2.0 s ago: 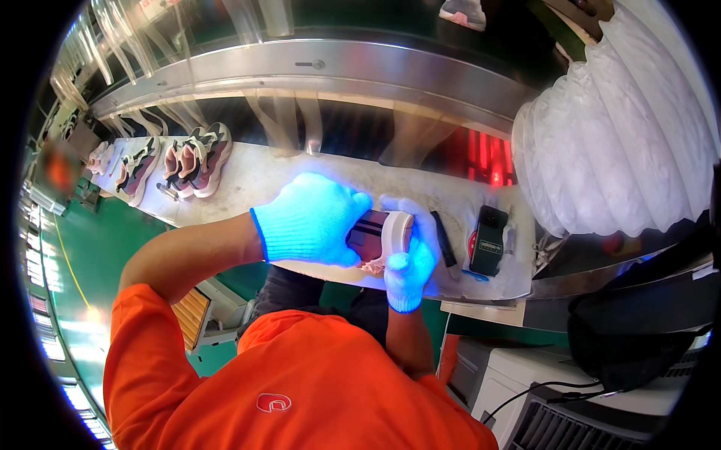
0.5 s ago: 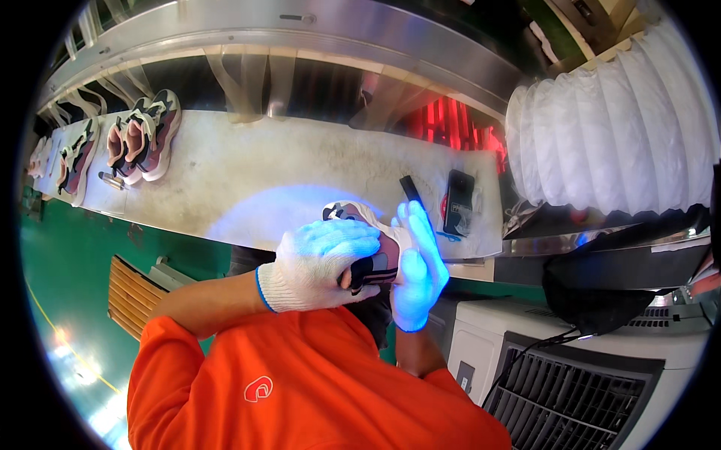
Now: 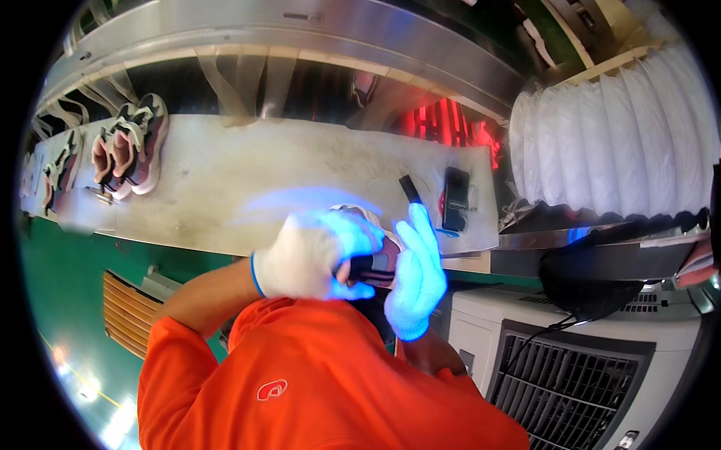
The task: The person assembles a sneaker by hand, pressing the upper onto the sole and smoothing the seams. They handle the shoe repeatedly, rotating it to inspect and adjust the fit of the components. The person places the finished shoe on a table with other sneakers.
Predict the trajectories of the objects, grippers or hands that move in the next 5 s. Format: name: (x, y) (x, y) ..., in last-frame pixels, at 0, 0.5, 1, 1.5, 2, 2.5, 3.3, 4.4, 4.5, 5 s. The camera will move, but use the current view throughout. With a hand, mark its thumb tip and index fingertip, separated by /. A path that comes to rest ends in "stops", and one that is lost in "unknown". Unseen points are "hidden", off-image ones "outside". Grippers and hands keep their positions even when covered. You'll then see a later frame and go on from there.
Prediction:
maroon, black and cream sneaker on a green last: (370, 250) (288, 224) (290, 223) (284, 223) (274, 226) (268, 224) (260, 222) (255, 218) stops
black-handled knife: (412, 193) (394, 197) (370, 227) (335, 208) (320, 213) (318, 225) (302, 221) (299, 222) (302, 222) (294, 215)
left hand: (357, 281)/(371, 234) (270, 276)/(251, 177) (272, 268)/(259, 174) (282, 262)/(273, 175) (280, 263)/(259, 189) (274, 248)/(246, 188) (264, 249)/(240, 192) (261, 247)/(233, 169) stops
right hand: (398, 252)/(409, 218) (379, 197)/(406, 177) (361, 197)/(360, 203) (362, 145)/(335, 167) (365, 155)/(339, 175) (363, 153)/(338, 175) (325, 151)/(302, 175) (320, 159)/(301, 180) (329, 165)/(310, 183) (299, 145)/(284, 169)

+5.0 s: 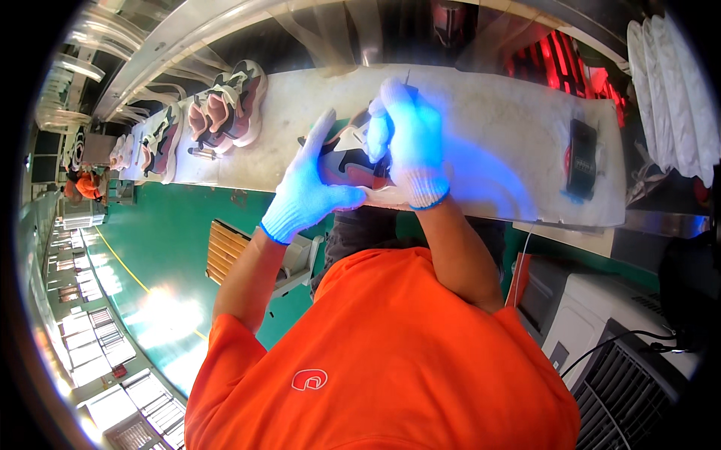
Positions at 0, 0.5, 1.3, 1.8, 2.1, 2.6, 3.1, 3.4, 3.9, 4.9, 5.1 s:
maroon, black and cream sneaker on a green last: (353, 165) (355, 165) (360, 184) (365, 160) (368, 154) (356, 142) (395, 166) (396, 168) (418, 162) (407, 161) (405, 164)
black-handled knife: (386, 157) (388, 161) (429, 179) (418, 146) (411, 128) (491, 176) (460, 145) (464, 149) (489, 126) (465, 132) (449, 139)
left hand: (358, 196)/(330, 115) (365, 194)/(333, 111) (370, 209)/(317, 133) (357, 190)/(332, 119) (337, 147)/(328, 112) (422, 188)/(438, 139) (337, 181)/(342, 149) (364, 207)/(357, 126) (407, 202)/(415, 110) (413, 203)/(415, 110) (417, 203)/(414, 111)
right hand: (389, 83)/(376, 110) (379, 115)/(383, 118) (384, 213)/(397, 164) (378, 192)/(403, 164) (401, 153)/(415, 151) (485, 139)/(471, 138) (431, 128)/(436, 135) (431, 125)/(437, 135) (492, 79)/(480, 88) (502, 77)/(475, 96) (488, 87)/(458, 107)

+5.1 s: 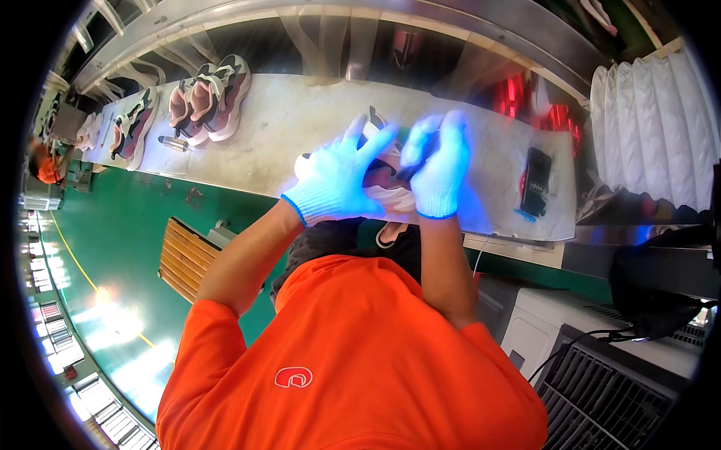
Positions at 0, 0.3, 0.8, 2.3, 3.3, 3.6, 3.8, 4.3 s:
maroon, black and cream sneaker on a green last: (379, 174) (383, 176) (381, 175) (382, 176) (382, 183) (383, 185) (383, 186) (378, 191)
black-handled knife: (421, 155) (447, 155) (448, 156) (446, 164) (482, 193) stops
left hand: (386, 212)/(393, 127) (384, 210)/(389, 137) (379, 206)/(385, 137) (382, 199)/(388, 141) (385, 204)/(394, 153) (385, 208)/(391, 155) (383, 212)/(388, 159) (377, 217)/(387, 163)
right hand: (463, 113)/(433, 127) (486, 127)/(456, 142) (483, 130)/(453, 143) (481, 140)/(453, 150) (396, 210)/(418, 178) (396, 212)/(415, 180) (396, 215)/(411, 180) (395, 221)/(399, 191)

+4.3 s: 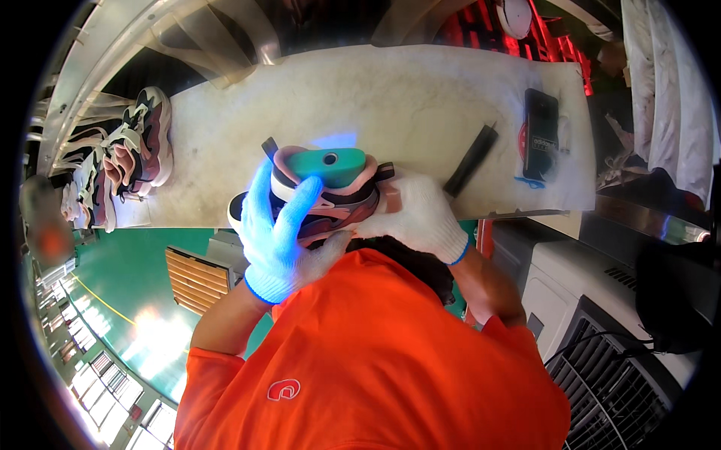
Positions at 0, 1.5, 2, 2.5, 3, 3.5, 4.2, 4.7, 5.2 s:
maroon, black and cream sneaker on a green last: (327, 200) (321, 187) (333, 174) (317, 218) (305, 225) (312, 224) (326, 125) (318, 122) (324, 124)
black-handled knife: (470, 162) (470, 162) (470, 162) (470, 162) (470, 162) (470, 162) (460, 137) (390, 173) (412, 173)
left hand: (337, 227)/(315, 177) (303, 230)/(278, 147) (334, 216)/(281, 128) (319, 249)/(278, 181) (321, 244)/(307, 216) (323, 245)/(300, 209) (329, 163)/(302, 105) (312, 163)/(297, 101) (319, 165)/(295, 97)
right hand: (359, 229)/(359, 186) (330, 217)/(362, 141) (351, 215)/(360, 159) (364, 237)/(336, 194) (350, 251)/(356, 199) (347, 238)/(356, 188) (436, 146)/(477, 115) (377, 171)/(387, 167) (401, 173)/(414, 154)

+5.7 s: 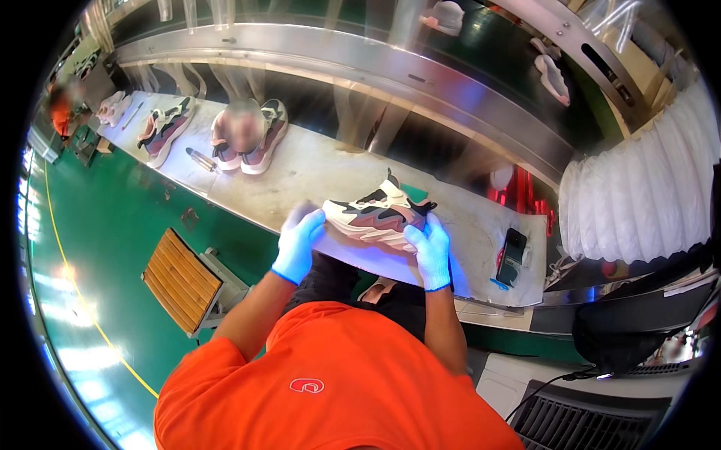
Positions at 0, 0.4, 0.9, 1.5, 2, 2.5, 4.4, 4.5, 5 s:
maroon, black and cream sneaker on a green last: (379, 217) (378, 267) (380, 275) (387, 254) (397, 215) outside hidden hidden hidden
sneaker upper on a green last: hidden hidden hidden hidden hidden hidden (343, 198) (328, 204) (329, 214)
cream and pink shoe sole: (444, 17) (444, 17) (444, 17) (444, 17) (444, 17) (444, 17) (447, 21) (452, 36) (404, 241)
left hand: (325, 215)/(318, 200) (361, 263)/(350, 208) (362, 262)/(363, 230) (358, 223)/(356, 207) (329, 184)/(335, 179) (351, 206)/(346, 198) (386, 273)/(393, 235) (403, 230)/(403, 190) (355, 275)/(375, 263)
right hand: (407, 229)/(414, 210) (392, 288)/(409, 252) (394, 292)/(409, 255) (390, 279)/(407, 245) (419, 246)/(426, 213) outside (451, 27)/(453, 23) (469, 54)/(473, 51) (394, 298)/(403, 280)

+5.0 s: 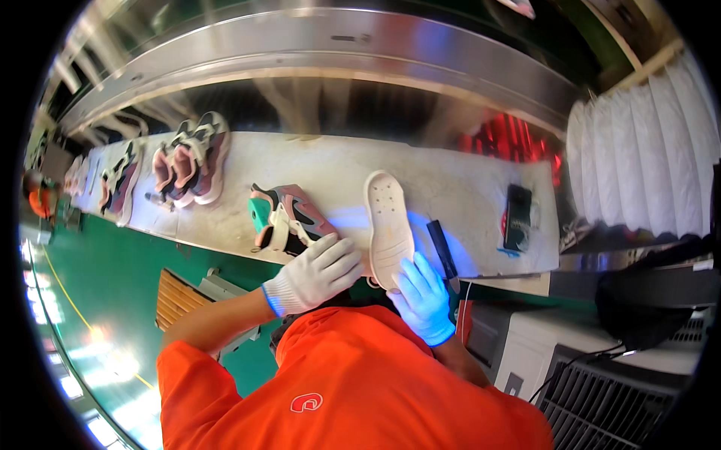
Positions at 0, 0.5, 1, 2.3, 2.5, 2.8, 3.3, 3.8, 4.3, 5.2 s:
sneaker upper on a green last: (295, 223) (317, 216) (358, 244) (370, 271) (370, 270) (370, 268) (367, 262) (366, 254) (358, 250) (341, 255)
cream and pink shoe sole: (389, 228) (386, 230) (407, 317) (379, 321) (380, 320) (384, 321) (372, 324) (366, 314) (355, 306) (339, 305)
left hand: (342, 282)/(359, 265) (320, 262)/(324, 253) (361, 269)/(351, 230) (374, 327)/(357, 319) (377, 324)/(359, 320) (378, 327)/(356, 312) (359, 322)/(368, 292) (363, 330)/(360, 280) (347, 323)/(344, 274) (335, 308)/(323, 270)
right hand: (393, 292)/(397, 274) (398, 277)/(401, 258) (413, 321)/(423, 299) (383, 323)/(389, 318) (385, 322)/(392, 314) (384, 322)/(407, 294) (364, 326)/(394, 281) (352, 321)/(399, 271) (340, 314)/(379, 274) (331, 321)/(361, 289)

